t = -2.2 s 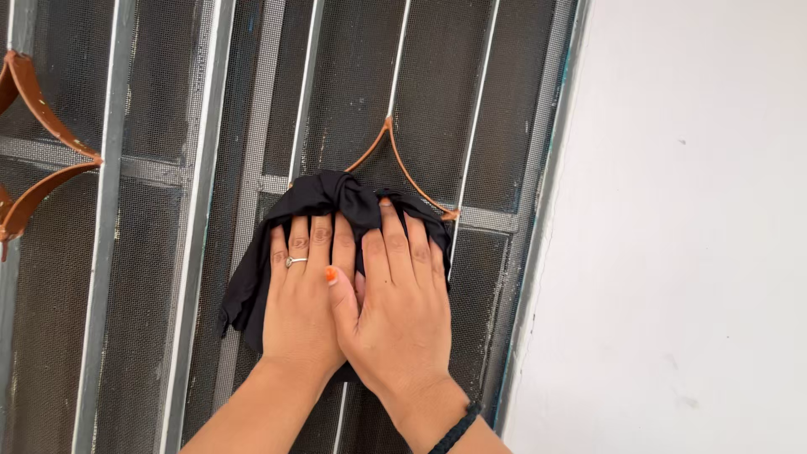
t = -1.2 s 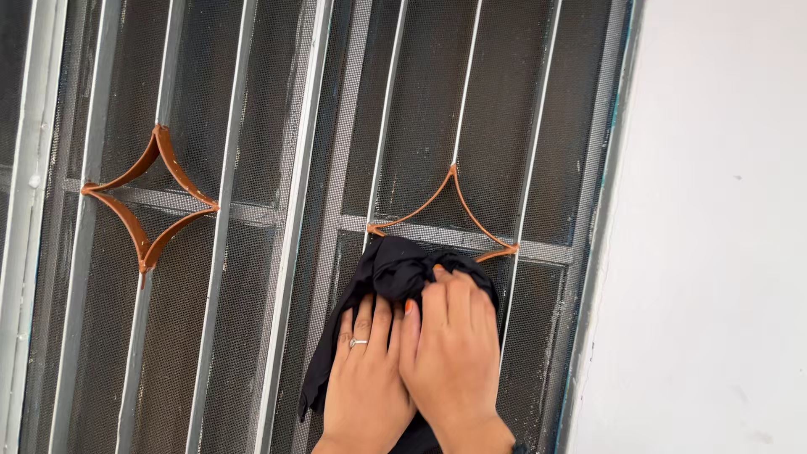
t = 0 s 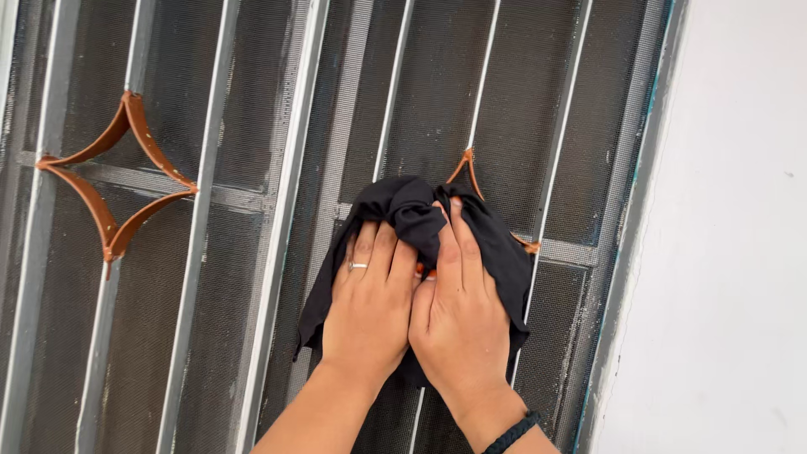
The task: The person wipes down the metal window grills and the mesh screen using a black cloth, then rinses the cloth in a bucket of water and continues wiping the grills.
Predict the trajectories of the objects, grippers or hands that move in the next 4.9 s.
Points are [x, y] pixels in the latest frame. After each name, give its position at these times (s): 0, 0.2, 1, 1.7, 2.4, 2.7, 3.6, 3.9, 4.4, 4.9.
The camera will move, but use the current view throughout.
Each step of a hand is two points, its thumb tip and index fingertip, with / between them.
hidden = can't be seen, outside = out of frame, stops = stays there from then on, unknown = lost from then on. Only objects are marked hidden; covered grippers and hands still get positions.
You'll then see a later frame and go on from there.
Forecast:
black cloth: [420, 237] [394, 256] [219, 167] [228, 282] outside outside outside outside [190, 440] [237, 221]
left hand: [419, 274]/[409, 223] [403, 294]/[389, 243] [284, 231]/[264, 171] [283, 327]/[278, 295] outside outside outside outside [174, 424]/[210, 418] [234, 249]/[251, 218]
right hand: [435, 277]/[448, 212] [411, 291]/[415, 226] [235, 148]/[276, 76] [233, 284]/[249, 222] outside/[227, 440] outside outside outside outside/[239, 389] [202, 269]/[264, 191]

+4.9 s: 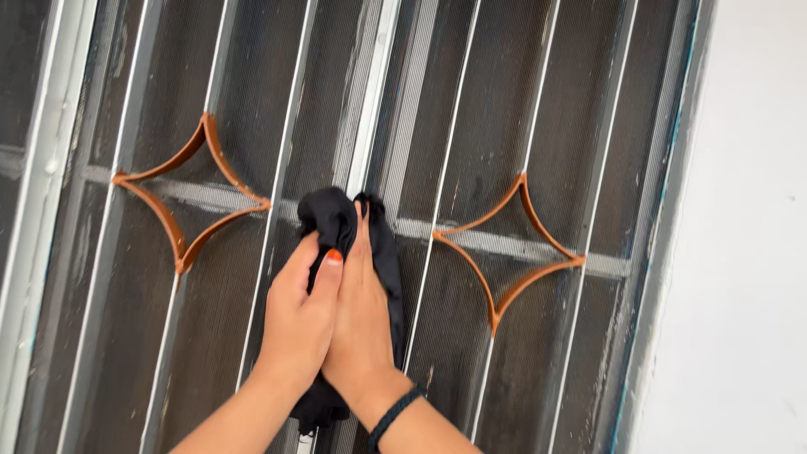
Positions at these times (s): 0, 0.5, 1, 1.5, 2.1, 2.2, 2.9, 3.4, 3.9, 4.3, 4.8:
black cloth: [335, 233] [342, 74] [323, 34] [323, 45] [303, 44] [303, 39] outside outside outside outside [274, 13]
left hand: [334, 259]/[339, 231] [364, 96]/[341, 116] outside [414, 26]/outside [402, 17]/outside [400, 6]/outside outside outside outside outside outside
right hand: [310, 277]/[364, 207] [318, 117]/[345, 67] [350, 33]/outside [354, 45]/outside [337, 53]/[347, 8] [341, 48]/[351, 2] outside outside outside outside [336, 4]/outside

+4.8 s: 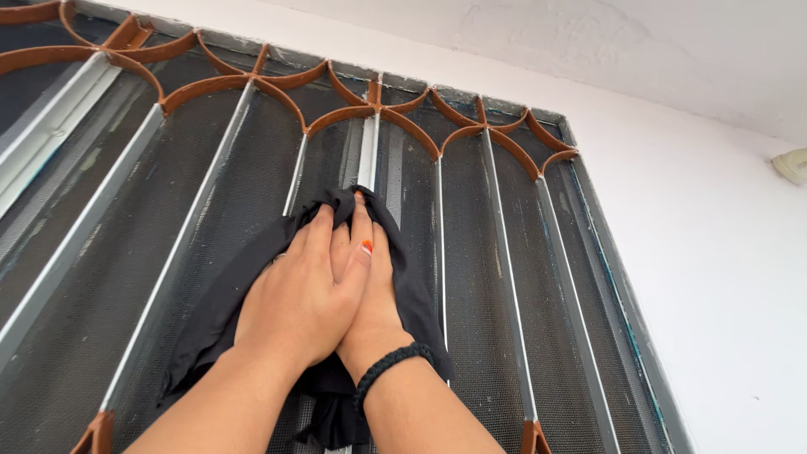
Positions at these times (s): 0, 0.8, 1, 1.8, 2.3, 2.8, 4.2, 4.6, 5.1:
black cloth: [246, 271] [245, 354] [241, 360] [70, 340] outside outside outside outside outside
left hand: [356, 251]/[319, 206] [350, 382]/[299, 309] [346, 395]/[291, 323] [70, 362]/[47, 275] outside outside outside outside outside
right hand: [312, 255]/[322, 211] [284, 395]/[299, 330] [296, 401]/[310, 333] [79, 376]/[123, 294] outside outside outside outside outside

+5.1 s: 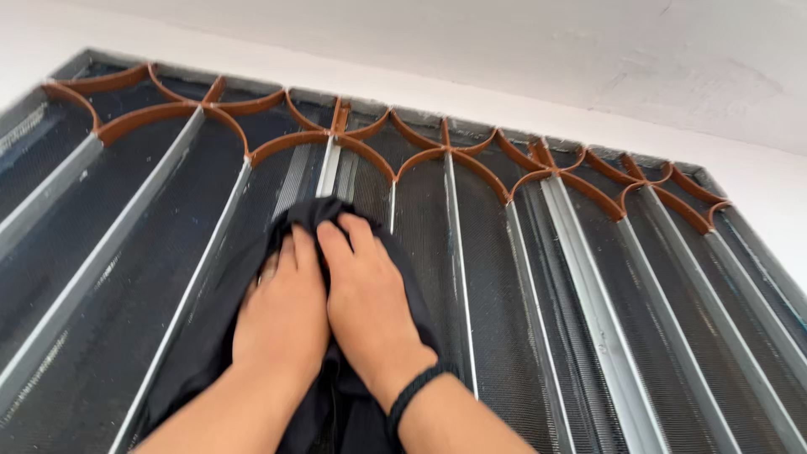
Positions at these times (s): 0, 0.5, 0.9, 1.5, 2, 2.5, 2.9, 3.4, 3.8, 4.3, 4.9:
black cloth: [325, 284] [339, 292] [345, 242] [339, 259] [333, 294] [323, 359] outside outside outside outside outside
left hand: [309, 286]/[294, 230] [325, 243]/[306, 173] [329, 210]/[317, 138] [323, 221]/[314, 148] [313, 248]/[304, 175] [307, 295]/[291, 223] [290, 360]/[274, 280] [277, 450]/[250, 355] outside/[226, 442] outside outside
right hand: [335, 263]/[323, 226] [345, 218]/[334, 185] [349, 181]/[342, 149] [347, 197]/[340, 158] [343, 231]/[333, 185] [330, 277]/[322, 234] [316, 347]/[306, 294] [300, 444]/[295, 371] outside/[273, 453] outside outside

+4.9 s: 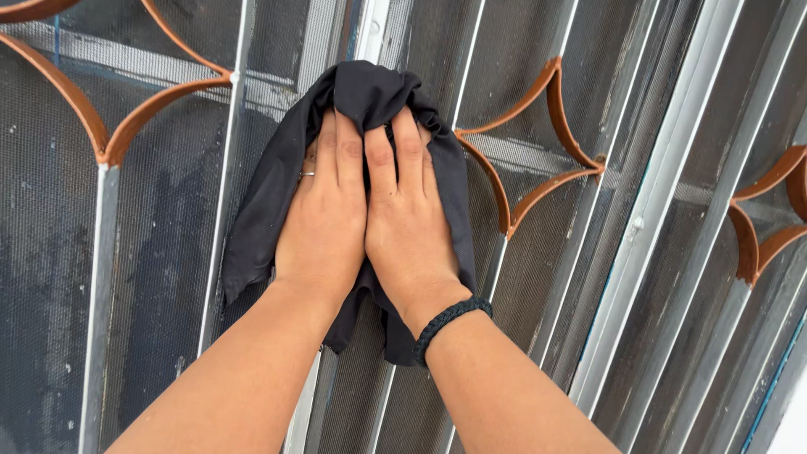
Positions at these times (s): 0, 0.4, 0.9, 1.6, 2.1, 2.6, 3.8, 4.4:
black cloth: [367, 271] [353, 323] [339, 385] outside [308, 402] [295, 452] outside [507, 344]
left hand: [349, 185]/[337, 108] [338, 238]/[322, 170] [327, 299]/[306, 236] [311, 376]/[294, 325] [293, 446]/[287, 393] outside/[279, 438] outside/[390, 397] [491, 261]/[492, 148]
right hand: [379, 181]/[373, 118] [367, 236]/[357, 174] [356, 300]/[348, 238] [333, 385]/[332, 327] outside/[317, 402] outside/[302, 452] outside [532, 277]/[570, 193]

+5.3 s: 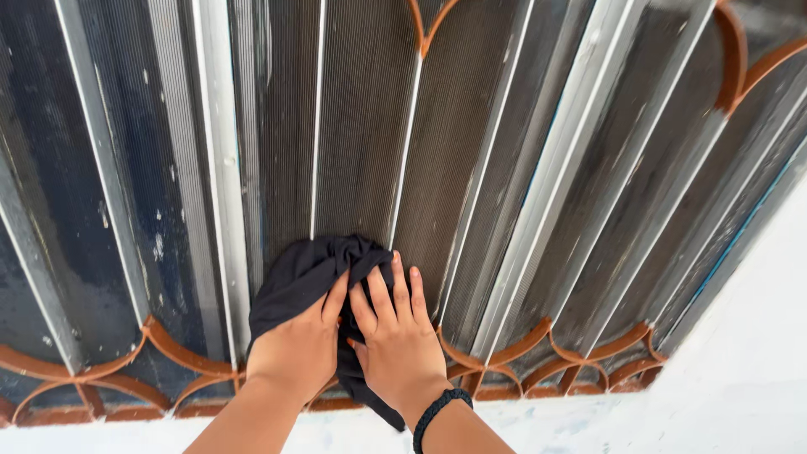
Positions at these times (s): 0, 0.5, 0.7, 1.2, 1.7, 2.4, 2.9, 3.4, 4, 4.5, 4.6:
black cloth: [343, 296] [339, 329] [331, 334] [362, 340] [388, 109] [375, 55] [389, 51] outside [448, 47] stops
left hand: [334, 325]/[344, 263] [336, 363]/[338, 305] [316, 395]/[335, 336] [306, 309]/[321, 267] [372, 38]/outside [364, 77]/outside [372, 78]/outside outside outside outside outside
right hand: [352, 341]/[357, 278] [348, 369]/[353, 316] [354, 398]/[349, 339] [431, 336]/[431, 312] outside [400, 11]/outside outside outside outside outside outside

